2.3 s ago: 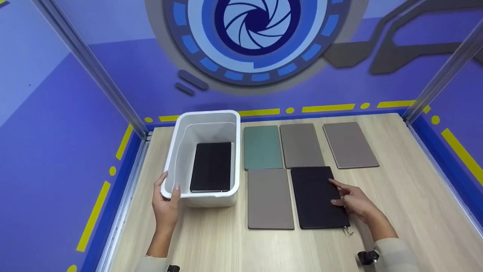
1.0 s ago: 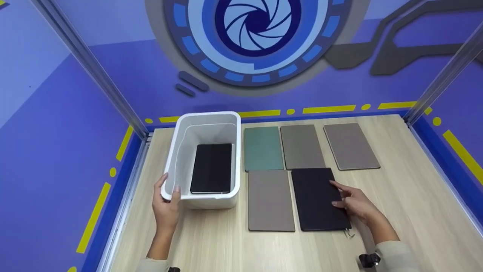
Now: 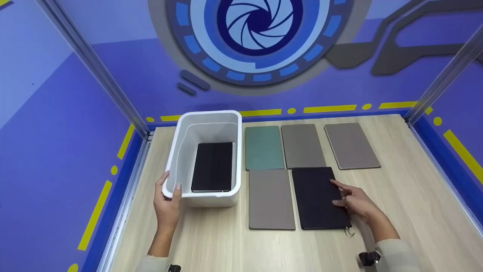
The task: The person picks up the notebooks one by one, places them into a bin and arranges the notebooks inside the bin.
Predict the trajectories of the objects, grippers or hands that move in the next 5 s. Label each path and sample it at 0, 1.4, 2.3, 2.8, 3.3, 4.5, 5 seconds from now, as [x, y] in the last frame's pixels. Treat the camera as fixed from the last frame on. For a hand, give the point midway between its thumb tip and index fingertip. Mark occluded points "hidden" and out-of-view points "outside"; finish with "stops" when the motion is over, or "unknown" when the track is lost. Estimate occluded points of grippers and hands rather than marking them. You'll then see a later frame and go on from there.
black notebook with ribbon bookmark: [321, 197] [322, 197] [324, 193] [321, 184] [310, 178] [277, 163] [267, 160]
right hand: [334, 193] [335, 193] [339, 188] [336, 180] [326, 174] [297, 160] [285, 157]

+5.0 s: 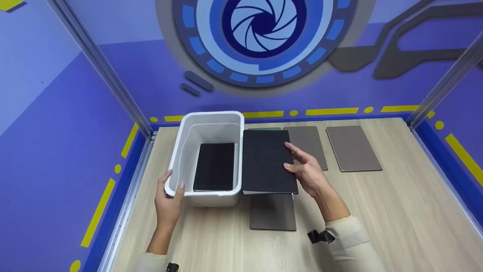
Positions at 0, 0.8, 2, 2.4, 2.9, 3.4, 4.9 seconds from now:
black notebook with ribbon bookmark: [269, 160] [260, 154] [233, 142] [222, 141] [212, 139] [217, 167] [217, 167]
right hand: [287, 157] [280, 150] [253, 139] [243, 137] [232, 134] [229, 140] [299, 162]

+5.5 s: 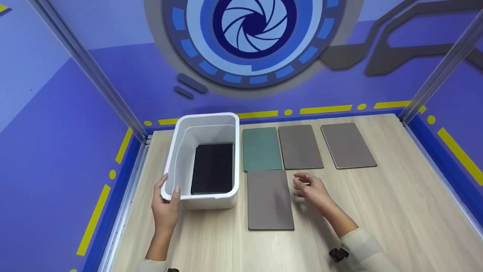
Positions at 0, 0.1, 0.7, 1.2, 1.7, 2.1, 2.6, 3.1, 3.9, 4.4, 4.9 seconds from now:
right hand: [296, 180] [296, 182] [289, 198] [284, 202] [287, 199] stops

